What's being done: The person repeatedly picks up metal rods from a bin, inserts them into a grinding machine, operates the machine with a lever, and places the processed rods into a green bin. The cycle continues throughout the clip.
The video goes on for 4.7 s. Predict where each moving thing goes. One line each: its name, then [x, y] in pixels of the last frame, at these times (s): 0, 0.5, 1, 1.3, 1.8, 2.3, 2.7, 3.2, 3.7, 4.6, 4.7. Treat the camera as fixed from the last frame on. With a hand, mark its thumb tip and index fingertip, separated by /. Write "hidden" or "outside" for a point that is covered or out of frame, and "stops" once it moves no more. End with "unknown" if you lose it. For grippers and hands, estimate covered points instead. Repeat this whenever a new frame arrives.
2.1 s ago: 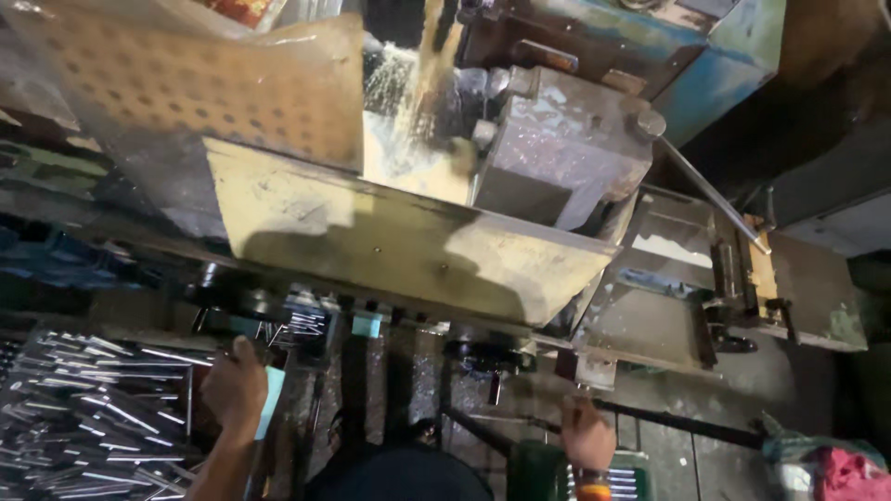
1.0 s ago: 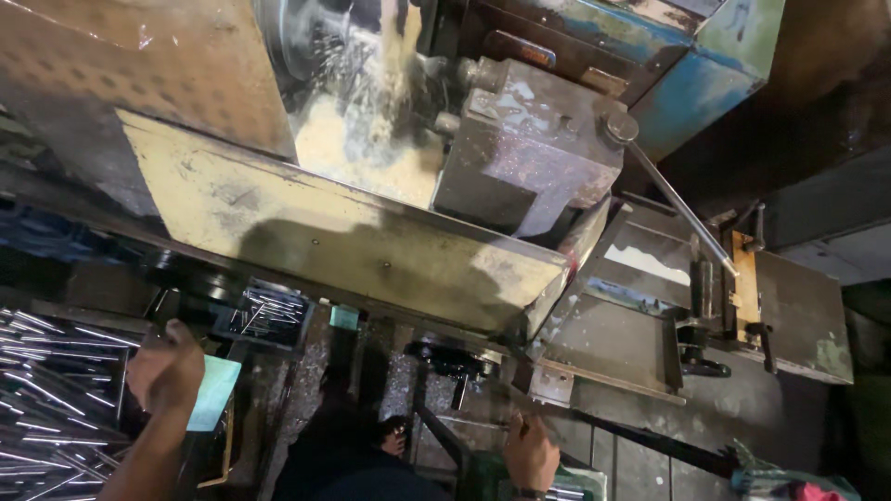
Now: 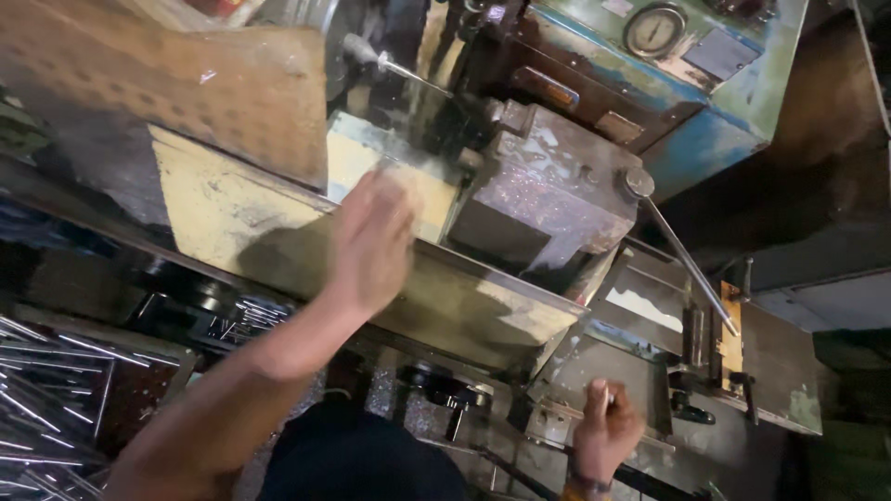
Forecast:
long steel lever: [691, 264] [675, 272] [668, 279] [668, 269] [670, 267] [654, 257] stops
steel rod: [418, 79] [428, 100] [437, 117] [411, 98] [411, 95] [390, 84] [493, 140] outside outside outside outside
steel rod: [384, 178] [445, 140] [433, 101] [428, 94] [424, 86] [409, 85] [392, 84] hidden hidden hidden hidden
small metal drive clamp: [383, 61] [383, 61] [389, 77] [364, 73] [361, 72] [344, 58] [557, 87] outside outside hidden hidden
small metal drive clamp: [387, 167] [410, 111] [421, 83] [399, 70] [388, 66] [374, 67] [359, 67] hidden hidden hidden hidden
left hand: [389, 189]/[392, 192] [441, 110]/[432, 113] [428, 82]/[427, 88] [408, 74]/[407, 76] [395, 69]/[402, 68] [341, 62]/[349, 80] [494, 94]/[505, 99] outside outside outside outside
right hand: [595, 386]/[586, 396] [680, 360]/[703, 324] [678, 330]/[701, 330] [682, 327]/[704, 322] [676, 334]/[725, 324] [542, 448]/[552, 442] [496, 447]/[510, 431] outside outside outside outside

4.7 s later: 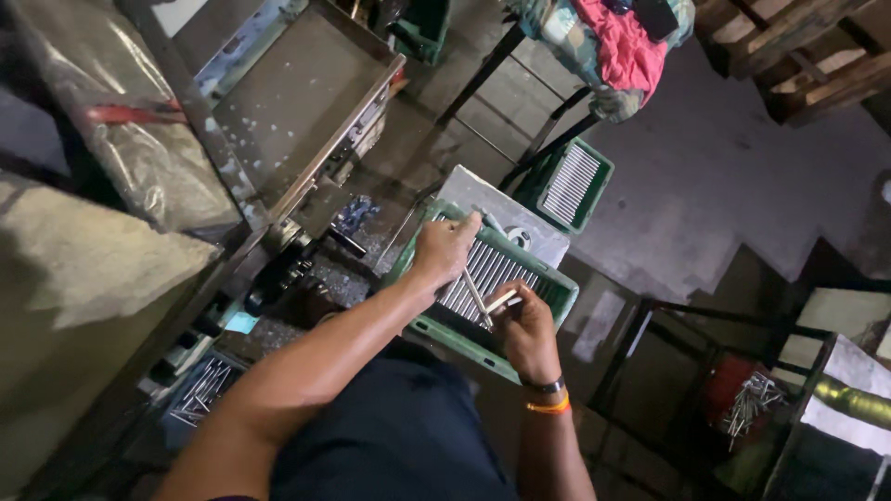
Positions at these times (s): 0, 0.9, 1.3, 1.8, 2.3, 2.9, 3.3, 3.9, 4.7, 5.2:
steel rod: [473, 289] [494, 278] [459, 235] [466, 245] [469, 268] hidden hidden hidden hidden hidden
small metal drive clamp: hidden [493, 274] [458, 219] [455, 212] [284, 258] outside outside outside outside outside
flat metal snap gauge: [503, 301] [564, 283] [564, 283] [564, 283] [564, 283] hidden hidden hidden hidden hidden
small hex key: hidden [508, 277] hidden hidden hidden hidden hidden hidden outside outside
left hand: [479, 216]/[470, 251] [513, 262]/[492, 276] [485, 206]/[467, 228] [434, 171]/[454, 205] [252, 234]/[274, 248] outside outside outside outside outside
right hand: [497, 310]/[495, 302] [525, 275]/[509, 281] [487, 245]/[484, 261] [473, 249]/[481, 238] [450, 274]/[470, 255] [329, 278]/[333, 262] outside outside outside outside

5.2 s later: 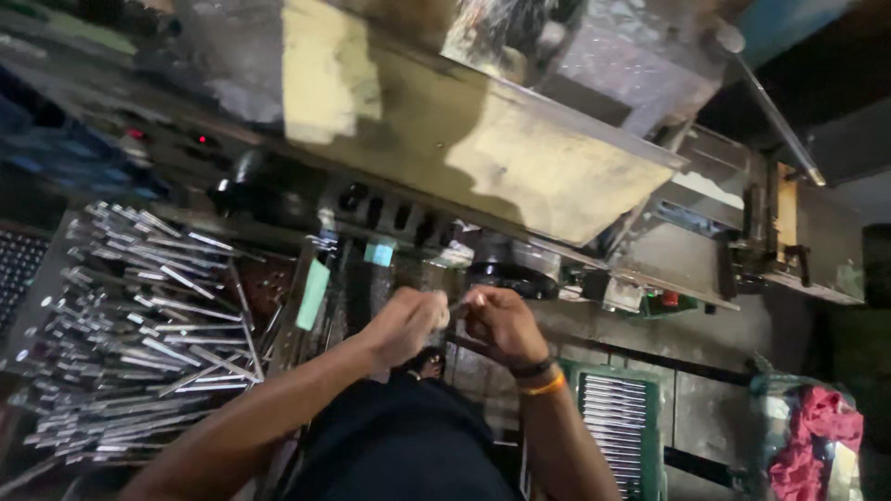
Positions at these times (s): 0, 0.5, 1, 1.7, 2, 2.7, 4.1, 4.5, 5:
steel rod: hidden hidden hidden outside outside outside outside outside [824, 188]
steel rod: [436, 317] [431, 265] [268, 245] [429, 124] outside outside outside hidden hidden
small metal drive clamp: [440, 306] hidden hidden [418, 128] outside hidden outside hidden hidden
small metal drive clamp: hidden hidden hidden outside outside outside outside outside [864, 174]
small hex key: [461, 302] [584, 283] [606, 297] [632, 314] [705, 263] hidden hidden hidden hidden
left hand: [440, 299]/[433, 326] [432, 264]/[428, 274] [280, 242]/[272, 266] [456, 123]/[446, 118] outside outside outside outside [771, 212]/[773, 207]
right hand: [471, 297]/[467, 313] [587, 280]/[580, 299] [596, 321]/[600, 330] [632, 313]/[636, 312] [685, 260]/[688, 255] [761, 191]/[782, 181] [735, 245]/[771, 218] [573, 336]/[585, 325] [617, 363]/[621, 344]

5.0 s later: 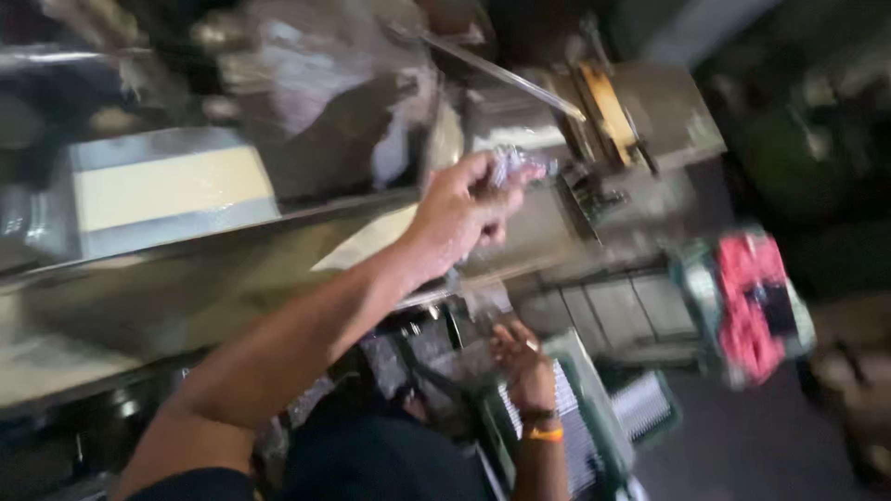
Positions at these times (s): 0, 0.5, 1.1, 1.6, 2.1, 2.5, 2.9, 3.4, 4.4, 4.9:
steel rod: [504, 178] [559, 405] [596, 450] [602, 456] [618, 456] [614, 458] [604, 457] [611, 422] [581, 440] [566, 413]
small metal drive clamp: [510, 164] [564, 376] hidden hidden hidden hidden hidden [611, 415] [567, 371] [312, 415]
flat metal snap gauge: hidden [665, 489] [607, 422] [626, 451] [673, 473] [647, 482] [665, 481] [680, 485] [673, 479] [673, 479]
left hand: [510, 192]/[517, 179] [574, 386]/[563, 389] [603, 379]/[589, 404] [607, 383]/[592, 407] [630, 388]/[607, 414] [633, 394]/[612, 421] [612, 389]/[591, 411] [621, 414]/[603, 427] [548, 334]/[548, 358] [302, 377]/[310, 402]
right hand: [516, 353]/[514, 330] [654, 479]/[658, 486] [590, 429]/[591, 421] [611, 457]/[614, 443] [647, 475]/[651, 473] [622, 489]/[627, 477] [653, 491]/[652, 480] [659, 467]/[659, 466] [579, 435]/[577, 427] [556, 424]/[588, 409]

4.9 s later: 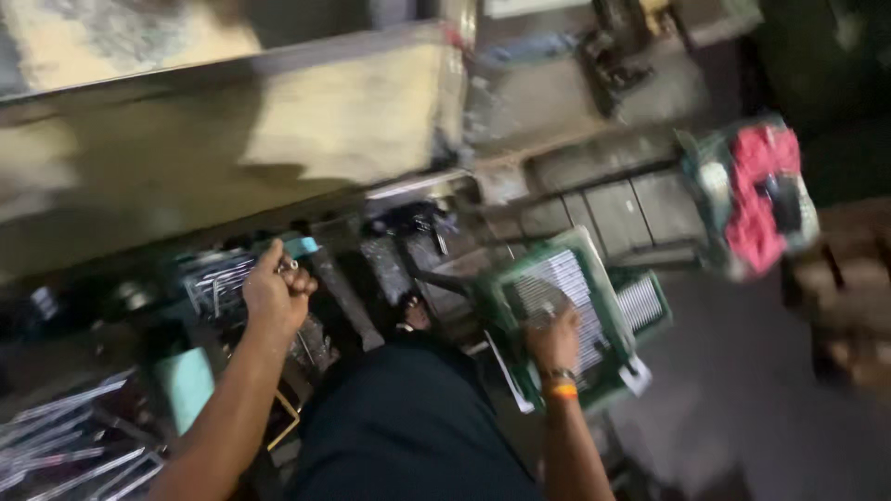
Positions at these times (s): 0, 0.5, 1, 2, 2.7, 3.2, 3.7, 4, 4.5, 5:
steel rod: hidden hidden outside [151, 402] [282, 338] outside outside outside outside outside
small metal drive clamp: [287, 267] [124, 412] outside [133, 383] [280, 326] outside hidden hidden hidden outside
small hex key: hidden hidden hidden [143, 367] [319, 300] [381, 256] hidden hidden hidden hidden
left hand: [280, 242]/[287, 267] [76, 402]/[126, 404] outside [111, 362]/[137, 363] [266, 351]/[251, 358] outside outside outside outside outside
right hand: [531, 325]/[565, 314] [339, 281]/[328, 268] outside [156, 347]/[156, 364] [331, 289]/[335, 309] [389, 241]/[398, 262] [384, 180]/[386, 199] [499, 65]/[493, 43] [546, 56]/[573, 26] [550, 32]/[578, 29]

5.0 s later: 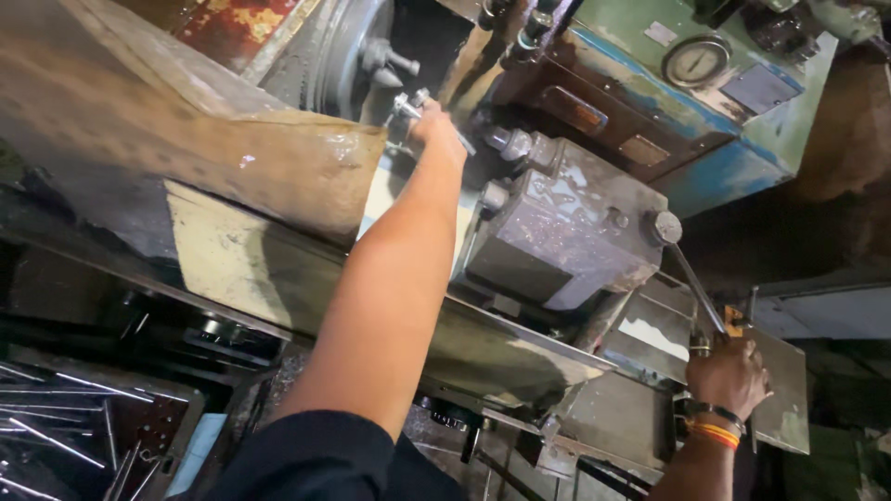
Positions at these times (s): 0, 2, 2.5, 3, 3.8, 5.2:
steel rod: [432, 128] [420, 101] [640, 283] outside outside outside
steel rod: [450, 128] hidden [488, 168] hidden hidden hidden
small metal drive clamp: [402, 107] [376, 77] [743, 301] outside outside outside
small metal drive clamp: [420, 97] hidden [458, 155] hidden hidden hidden
left hand: [429, 97]/[428, 102] [412, 54]/[415, 59] [664, 292]/[655, 283] outside outside outside
right hand: [714, 342]/[735, 350] [541, 490]/[553, 470] [531, 488]/[536, 472] outside outside outside

